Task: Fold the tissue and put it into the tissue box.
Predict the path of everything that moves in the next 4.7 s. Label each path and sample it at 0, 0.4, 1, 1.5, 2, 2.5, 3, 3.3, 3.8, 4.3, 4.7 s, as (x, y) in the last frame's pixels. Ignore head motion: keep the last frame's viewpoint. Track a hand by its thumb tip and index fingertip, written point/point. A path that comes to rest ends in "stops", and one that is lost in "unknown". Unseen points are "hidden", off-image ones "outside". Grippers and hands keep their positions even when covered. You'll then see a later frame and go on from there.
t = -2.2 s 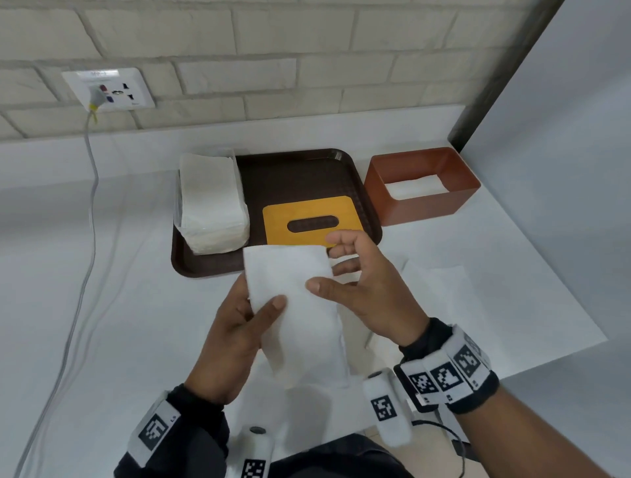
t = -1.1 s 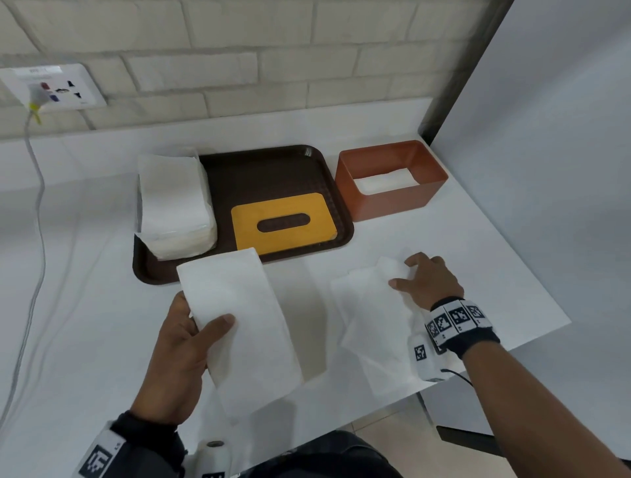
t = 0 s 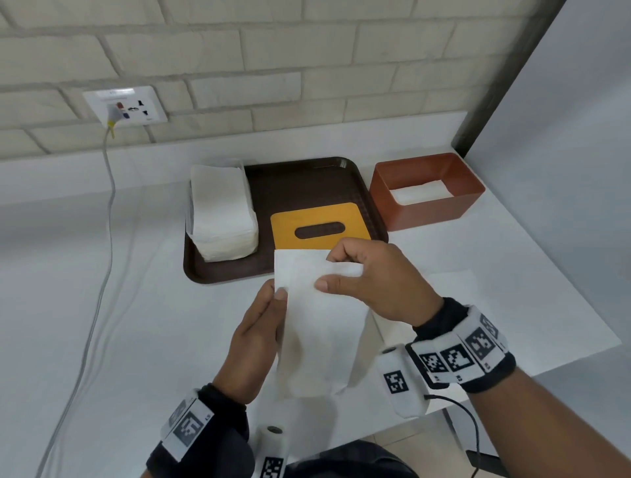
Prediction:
folded white tissues: (315, 325) (313, 325) (310, 296) (297, 300) (261, 280) (298, 274) (377, 242) (408, 220) (452, 175) (430, 178) (428, 188)
left hand: (283, 284)/(306, 277) (302, 301)/(308, 277) (286, 295)/(292, 275) (289, 307)/(290, 288) (243, 277)/(246, 257) (275, 270)/(273, 246) (320, 233)/(322, 226) (359, 215)/(354, 204) (419, 167)/(425, 170) (417, 179)/(393, 191) (417, 187)/(389, 200)
right hand: (315, 280)/(333, 274) (304, 278)/(317, 267) (323, 301)/(346, 309) (308, 311)/(310, 314) (322, 294)/(314, 284) (334, 283)/(339, 258) (431, 232)/(428, 223) (445, 240)/(448, 225) (497, 177)/(502, 171) (466, 180)/(455, 179) (453, 189)/(451, 189)

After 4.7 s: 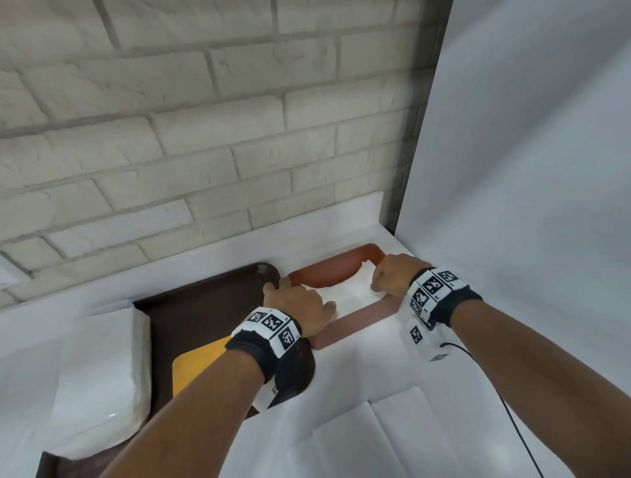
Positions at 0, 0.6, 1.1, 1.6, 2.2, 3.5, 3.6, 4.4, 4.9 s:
folded white tissues: (353, 443) (353, 443) (353, 443) (353, 443) (353, 443) outside outside outside outside
left hand: (330, 301)/(308, 315) (336, 308)/(305, 315) (343, 327)/(329, 318) outside outside outside outside outside outside
right hand: (375, 289)/(376, 287) (371, 285)/(376, 287) (364, 279)/(362, 283) (384, 448)/(391, 439) (358, 471)/(394, 464) outside outside outside outside

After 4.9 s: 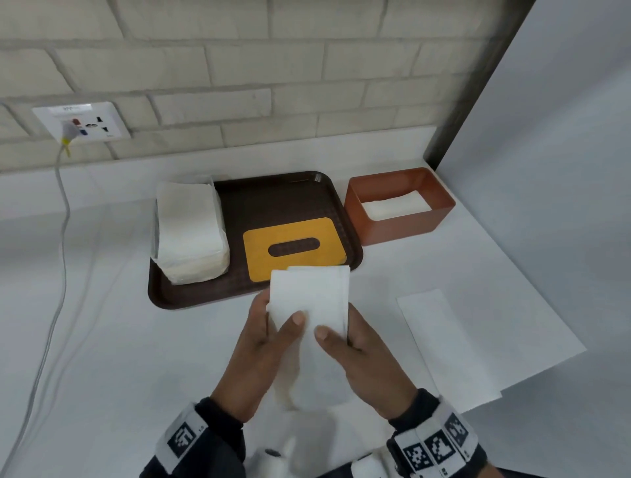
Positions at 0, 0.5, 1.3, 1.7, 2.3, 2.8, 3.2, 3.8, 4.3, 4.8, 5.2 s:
folded white tissues: (310, 325) (290, 329) (260, 315) (269, 325) (276, 338) (257, 324) (253, 314) (256, 334) (245, 296) (327, 274) (411, 190)
folded white tissue: (449, 348) (449, 348) (433, 331) (424, 334) (316, 273) hidden hidden hidden hidden hidden hidden
left hand: (303, 313)/(293, 284) (303, 342)/(297, 293) (261, 309)/(263, 284) (269, 320)/(270, 290) (284, 341)/(284, 311) (260, 322)/(252, 288) (257, 336)/(246, 294) (268, 349)/(252, 328) (233, 279)/(229, 254) (288, 260)/(269, 248) (354, 218)/(338, 195)
right hand: (322, 321)/(315, 302) (312, 332)/(309, 321) (429, 332)/(466, 329) (421, 337)/(446, 337) (321, 304)/(310, 278) (286, 328)/(275, 303) (271, 338)/(266, 307) (271, 348)/(271, 325) (283, 325)/(290, 295) (355, 304)/(350, 280) (433, 217)/(445, 196)

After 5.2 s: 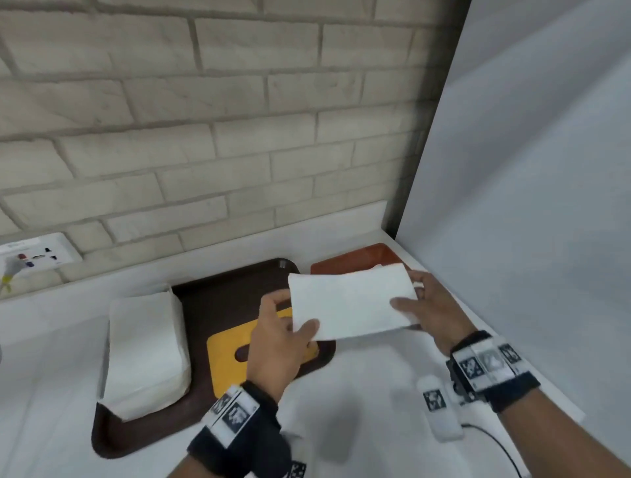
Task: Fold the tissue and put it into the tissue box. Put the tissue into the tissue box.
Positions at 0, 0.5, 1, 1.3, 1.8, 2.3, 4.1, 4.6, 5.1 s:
red-brown tissue box: (357, 260) (357, 260) (363, 283) (374, 293) (405, 362) (386, 423) outside outside (191, 475)
folded white tissues: (353, 302) (366, 266) outside stops
left hand: (312, 319)/(294, 297) (343, 283)/(336, 273) (354, 290)/(337, 297) (361, 308)/(350, 312) (375, 390)/(370, 354) (327, 445)/(320, 399) unknown
right hand: (392, 303)/(399, 279) (394, 260)/(397, 241) (388, 249)/(397, 261) (415, 265)/(415, 266) (461, 345)/(455, 340) (468, 429)/(455, 407) outside (230, 427)/(277, 427) (189, 370)/(195, 375)

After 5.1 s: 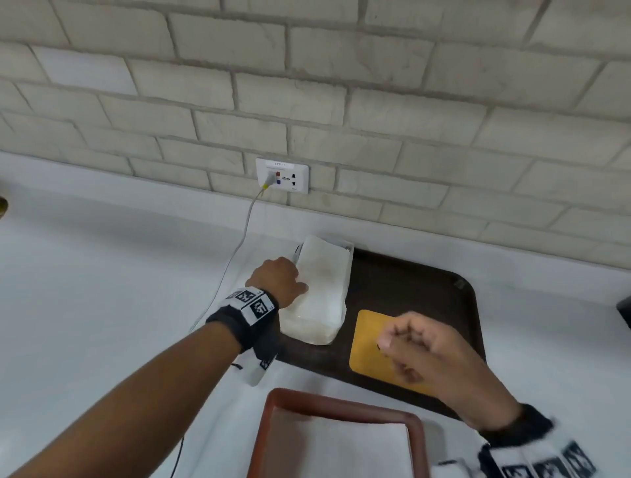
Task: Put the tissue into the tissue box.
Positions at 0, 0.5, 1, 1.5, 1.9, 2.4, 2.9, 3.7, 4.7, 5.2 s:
stack of white tissues: (319, 284) (318, 285) (317, 281) (317, 275) (300, 268) (334, 332) (359, 404) (355, 451) outside (343, 461)
left hand: (308, 287)/(294, 283) (305, 290)/(297, 281) (304, 281)/(309, 275) (302, 270)/(300, 258) (287, 274)/(284, 260) (271, 313)/(282, 288) (292, 394)/(298, 382) (305, 404)/(312, 344) outside outside
right hand: (381, 344)/(383, 351) (331, 288)/(337, 295) (337, 281)/(339, 284) (330, 267)/(325, 259) (318, 271)/(318, 263) (377, 341)/(361, 313) (415, 424)/(413, 409) (410, 469)/(419, 428) outside/(361, 455) outside

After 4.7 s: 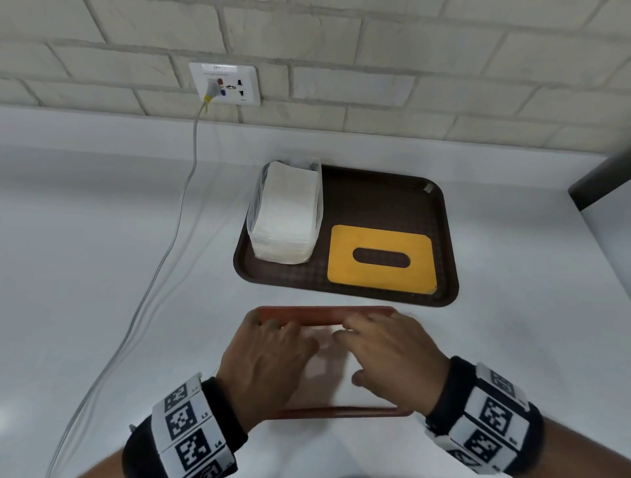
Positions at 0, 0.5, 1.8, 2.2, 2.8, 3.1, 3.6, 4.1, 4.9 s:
stack of white tissues: (330, 367) (328, 353) (328, 344) (328, 344) (328, 344) (328, 344) (328, 344) (328, 344) hidden
stack of white tissues: (286, 209) (286, 209) (286, 209) (288, 207) (287, 206) (287, 205) (289, 166) (302, 170) (341, 350)
left hand: (268, 408)/(287, 375) (306, 396)/(290, 388) (287, 206)/(271, 200) (283, 210)/(266, 214) (273, 197)/(273, 200) (283, 199)/(280, 209) (281, 171)/(286, 170) (266, 150)/(280, 160) (284, 348)/(268, 300)
right hand: (357, 377)/(345, 347) (343, 406)/(337, 368) (309, 201)/(304, 202) (303, 209)/(308, 215) (303, 206)/(307, 215) (299, 204)/(307, 218) (295, 170)/(295, 181) (318, 167)/(316, 154) (388, 336)/(377, 330)

